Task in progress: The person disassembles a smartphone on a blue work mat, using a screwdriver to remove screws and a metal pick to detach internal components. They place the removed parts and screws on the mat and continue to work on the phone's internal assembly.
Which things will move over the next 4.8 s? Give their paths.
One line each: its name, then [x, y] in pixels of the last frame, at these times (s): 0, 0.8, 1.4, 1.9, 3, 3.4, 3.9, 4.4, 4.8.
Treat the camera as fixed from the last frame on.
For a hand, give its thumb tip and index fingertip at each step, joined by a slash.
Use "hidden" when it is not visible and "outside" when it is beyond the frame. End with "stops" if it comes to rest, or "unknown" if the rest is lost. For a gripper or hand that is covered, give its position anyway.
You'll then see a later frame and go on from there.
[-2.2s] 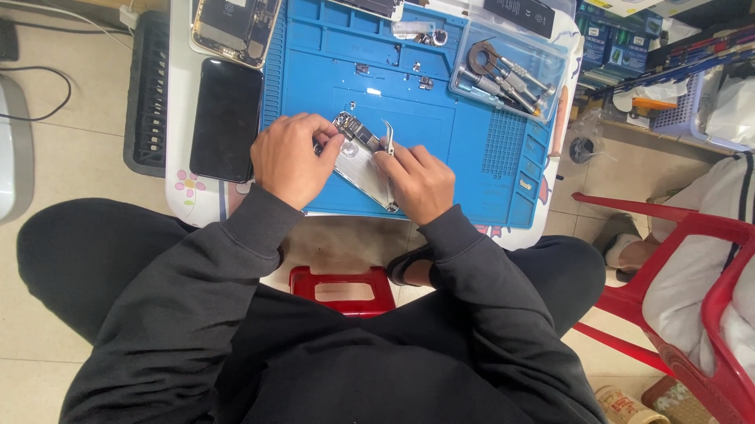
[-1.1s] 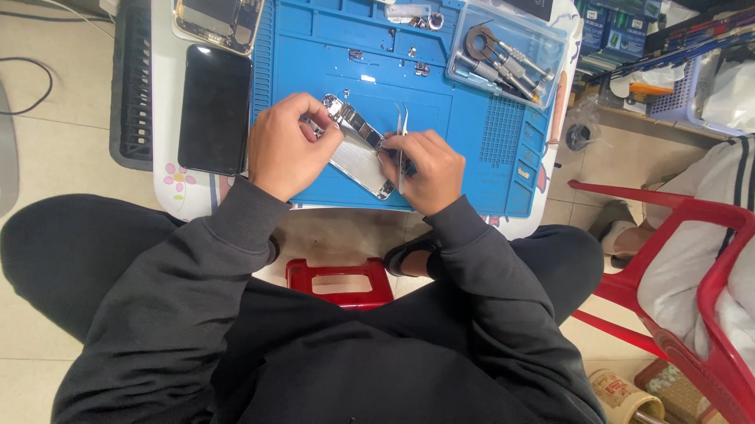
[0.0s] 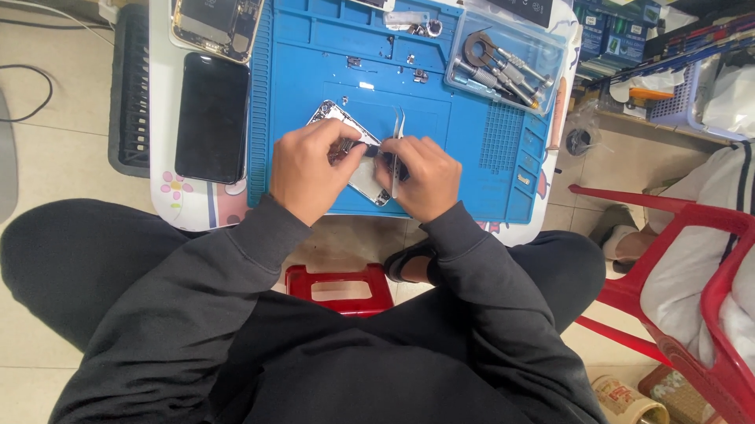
phone logic board: [367, 150] [374, 148] [405, 139] [424, 174] [438, 124] [429, 135] [429, 137] [433, 143] [441, 138]
curved metal tweezers: [396, 153] [429, 146] [462, 148] [475, 164] [469, 162] [434, 166] [439, 160] [443, 128] [454, 121]
left hand: [359, 143]/[359, 139] [366, 147]/[358, 123] [371, 153]/[383, 144] [391, 183]/[405, 186] [405, 178]/[406, 175] [399, 167]/[396, 166] [384, 149]/[383, 147] stops
right hand: [378, 159]/[382, 152] [395, 149]/[407, 142] [425, 149]/[445, 151] [440, 177]/[460, 175] [445, 143]/[450, 154] [416, 162]/[424, 164] [421, 160]/[431, 159] [434, 129]/[434, 128] [445, 115]/[443, 117]

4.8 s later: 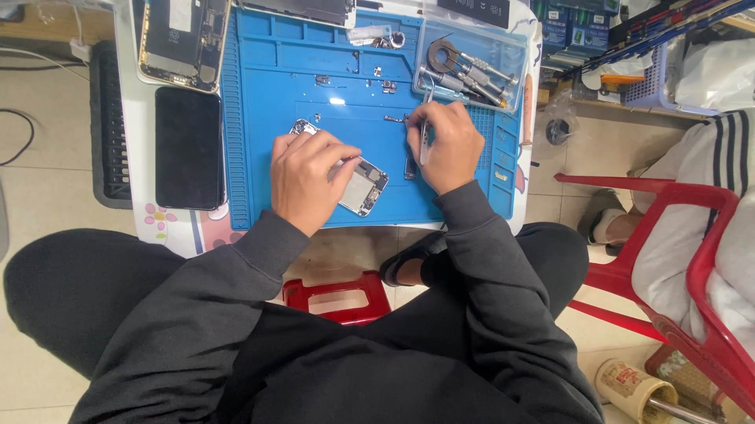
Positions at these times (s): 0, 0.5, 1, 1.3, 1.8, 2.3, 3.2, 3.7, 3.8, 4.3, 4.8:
curved metal tweezers: [425, 127] [420, 122] [423, 122] [418, 119] [422, 127] [420, 129] [357, 134] [369, 121] [378, 114] [400, 134] [395, 136]
left hand: [356, 158]/[357, 155] [352, 154]/[354, 151] [306, 109]/[305, 102] [309, 107]/[303, 102] [310, 117]/[297, 106] [301, 130]/[295, 128] [295, 119]/[294, 115] [297, 112]/[296, 109] [299, 113]/[299, 110] [308, 112]/[303, 109] [300, 116]/[299, 110]
right hand: [416, 122]/[414, 124] [416, 113]/[408, 120] [417, 119]/[413, 121] [417, 118]/[407, 118] [416, 128]/[412, 121] [410, 145]/[408, 128] [345, 131]/[334, 127] [355, 118]/[344, 117] [366, 108]/[354, 107] [390, 130]/[379, 134] [387, 136]/[381, 135]

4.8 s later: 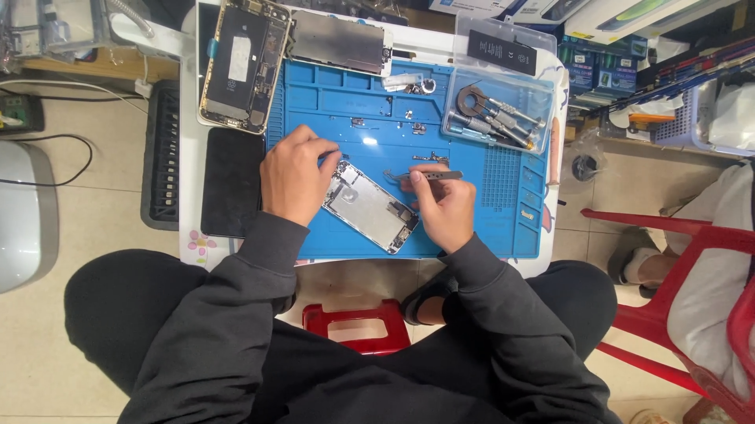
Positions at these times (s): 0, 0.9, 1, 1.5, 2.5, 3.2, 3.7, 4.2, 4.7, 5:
curved metal tweezers: [423, 175] [422, 174] [421, 174] [420, 174] [420, 172] [435, 172] [438, 170] [458, 140] [459, 141] [456, 146]
tiny black phone part: hidden [351, 152] [352, 151] [352, 154] [379, 171] [383, 166] [386, 165] [413, 142] stops
left hand: [335, 154]/[335, 149] [342, 153]/[335, 150] [343, 151]/[337, 149] [343, 152]/[338, 149] [372, 171]/[372, 171] [378, 172]/[382, 169] [378, 171]/[382, 166] [386, 192]/[386, 183] stops
right hand: [417, 175]/[410, 174] [414, 172]/[407, 171] [416, 172]/[408, 170] [415, 171]/[407, 172] [411, 172]/[400, 171] [427, 170]/[416, 167] [431, 167]/[420, 167] [450, 136]/[441, 135] [451, 138]/[441, 139] [451, 141]/[440, 141]

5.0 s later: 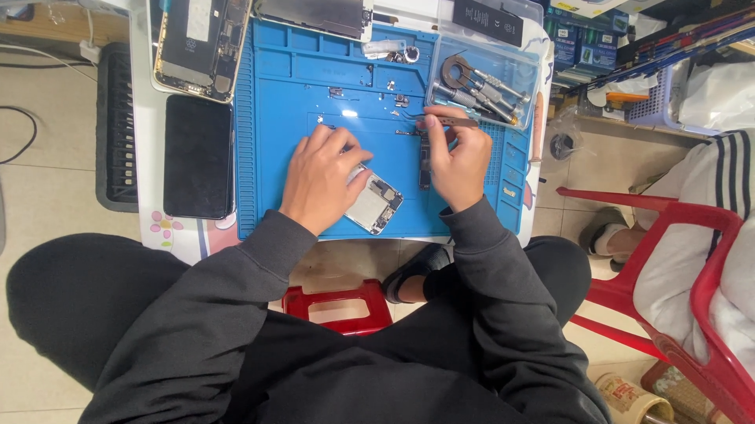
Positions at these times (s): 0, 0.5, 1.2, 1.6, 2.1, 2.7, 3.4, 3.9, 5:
silver phone rear housing: [355, 190] [355, 190] [355, 190] [355, 190] [355, 190] [355, 190] [355, 190] [355, 190] [340, 189]
curved metal tweezers: [440, 119] [426, 127] [425, 128] [428, 127] [428, 128] [427, 130] [497, 137] [474, 177] [474, 177]
left hand: [365, 171]/[367, 162] [366, 172]/[366, 161] [366, 172]/[366, 161] [366, 172]/[365, 162] [366, 172]/[365, 162] [366, 171]/[365, 162] [362, 170]/[364, 159] [329, 175]/[323, 151] [326, 208]/[304, 167]
right hand: [435, 113]/[424, 113] [416, 120]/[407, 116] [415, 123]/[404, 120] [416, 122]/[408, 119] [421, 124]/[414, 121] [418, 127]/[411, 123] [485, 124]/[472, 120] [458, 200]/[467, 174] [364, 234]/[372, 189]

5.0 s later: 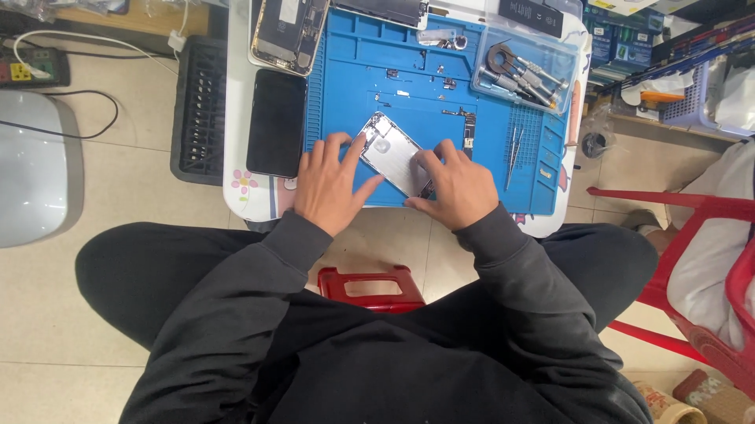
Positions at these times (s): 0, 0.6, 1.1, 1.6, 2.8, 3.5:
silver phone rear housing: [396, 155] [399, 157] [403, 156] [404, 156] [412, 153] [412, 152]
left hand: [380, 176]/[362, 139] [390, 166]/[368, 130] [389, 168]/[369, 130] [388, 167]/[366, 132] [433, 182]/[428, 144] [434, 179]/[423, 144]
right hand: [410, 203]/[420, 162] [410, 200]/[420, 162] [407, 200]/[423, 163] [420, 195]/[433, 158] [540, 77]/[539, 70] [539, 86]/[541, 78]

